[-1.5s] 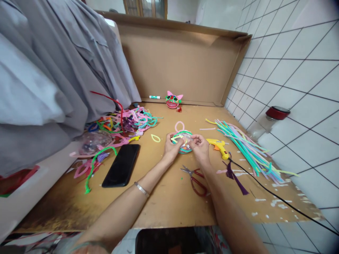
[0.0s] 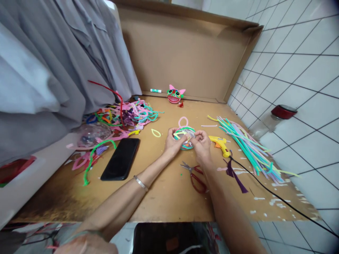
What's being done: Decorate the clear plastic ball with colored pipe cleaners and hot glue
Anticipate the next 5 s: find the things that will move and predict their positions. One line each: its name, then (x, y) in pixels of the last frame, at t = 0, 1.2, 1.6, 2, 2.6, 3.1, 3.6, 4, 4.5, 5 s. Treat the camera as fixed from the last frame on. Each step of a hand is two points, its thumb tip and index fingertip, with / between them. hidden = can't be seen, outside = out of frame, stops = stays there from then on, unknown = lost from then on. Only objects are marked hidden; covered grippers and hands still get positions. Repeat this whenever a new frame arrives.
left hand: (187, 135)/(179, 131) (182, 134)/(178, 129) (180, 133)/(179, 129) (178, 132)/(178, 129) (178, 132)/(178, 129) (178, 132)/(178, 129) (179, 132)/(179, 129) (175, 130)/(179, 129) (178, 132)/(179, 130) (179, 134)/(179, 130)
right hand: (191, 138)/(196, 135) (191, 140)/(184, 134) (190, 139)/(186, 135) (188, 139)/(186, 136) (188, 138)/(187, 134) stops

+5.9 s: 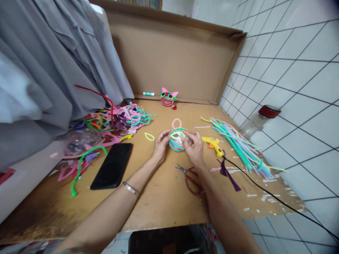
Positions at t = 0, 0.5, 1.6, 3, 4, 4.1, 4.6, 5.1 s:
yellow pipe cleaner loop: (177, 135) (178, 135) (176, 137) (171, 138) (170, 140) (170, 140) (171, 139) (171, 143)
left hand: (172, 136)/(170, 132) (172, 136)/(170, 133) (171, 137)/(170, 135) (167, 139)/(164, 134) (165, 141)/(165, 137) (166, 141)/(166, 135) (169, 137)/(169, 133) (170, 141)/(170, 132)
right hand: (183, 138)/(181, 132) (183, 138)/(181, 135) (182, 138)/(181, 135) (178, 141)/(174, 140) (176, 142)/(173, 141) (177, 142)/(174, 140) (178, 141)/(175, 139) (178, 143)/(176, 142)

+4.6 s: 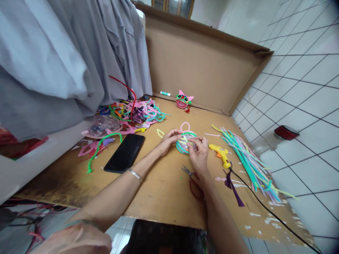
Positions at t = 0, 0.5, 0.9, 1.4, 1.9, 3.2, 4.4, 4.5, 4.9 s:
left hand: (181, 138)/(181, 134) (182, 142)/(182, 134) (182, 143)/(181, 133) (183, 143)/(182, 134) (185, 137)/(183, 133) (181, 141)/(183, 133) (188, 146)/(187, 132) stops
right hand: (189, 144)/(187, 141) (189, 145)/(187, 145) (188, 145)/(185, 144) (189, 145)/(187, 143) (191, 145)/(188, 142) (191, 143)/(189, 142) (192, 143)/(190, 145) (192, 143)/(191, 147) (192, 144)/(191, 148)

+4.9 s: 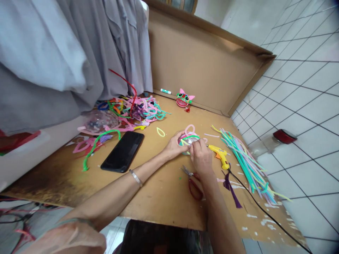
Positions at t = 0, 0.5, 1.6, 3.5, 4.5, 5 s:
yellow pipe cleaner loop: (184, 143) (185, 142) (182, 139) (191, 142) stops
left hand: (189, 148)/(189, 133) (188, 147)/(189, 133) (186, 143)/(186, 131) (183, 138)/(188, 132) (186, 141)/(188, 131) (187, 140)/(188, 131)
right hand: (193, 144)/(191, 149) (195, 143)/(190, 144) (201, 142)/(199, 138) (200, 146)/(200, 147) (200, 145)/(200, 148) (198, 142)/(198, 146)

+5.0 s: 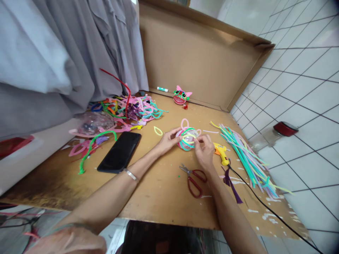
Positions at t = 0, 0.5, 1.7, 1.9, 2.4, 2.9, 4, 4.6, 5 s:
right hand: (196, 139)/(196, 144) (194, 140)/(194, 138) (194, 140)/(193, 137) (195, 140)/(192, 138) stops

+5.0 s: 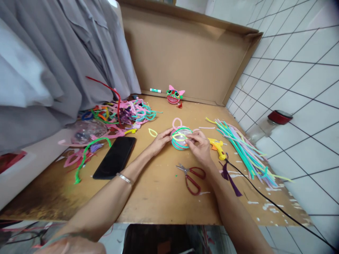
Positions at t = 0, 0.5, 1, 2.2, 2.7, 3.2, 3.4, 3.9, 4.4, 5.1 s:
left hand: (174, 138)/(178, 128) (174, 138)/(177, 128) (173, 139)/(178, 128) (174, 139)/(178, 128) (173, 138)/(171, 133) (173, 138)/(173, 137) stops

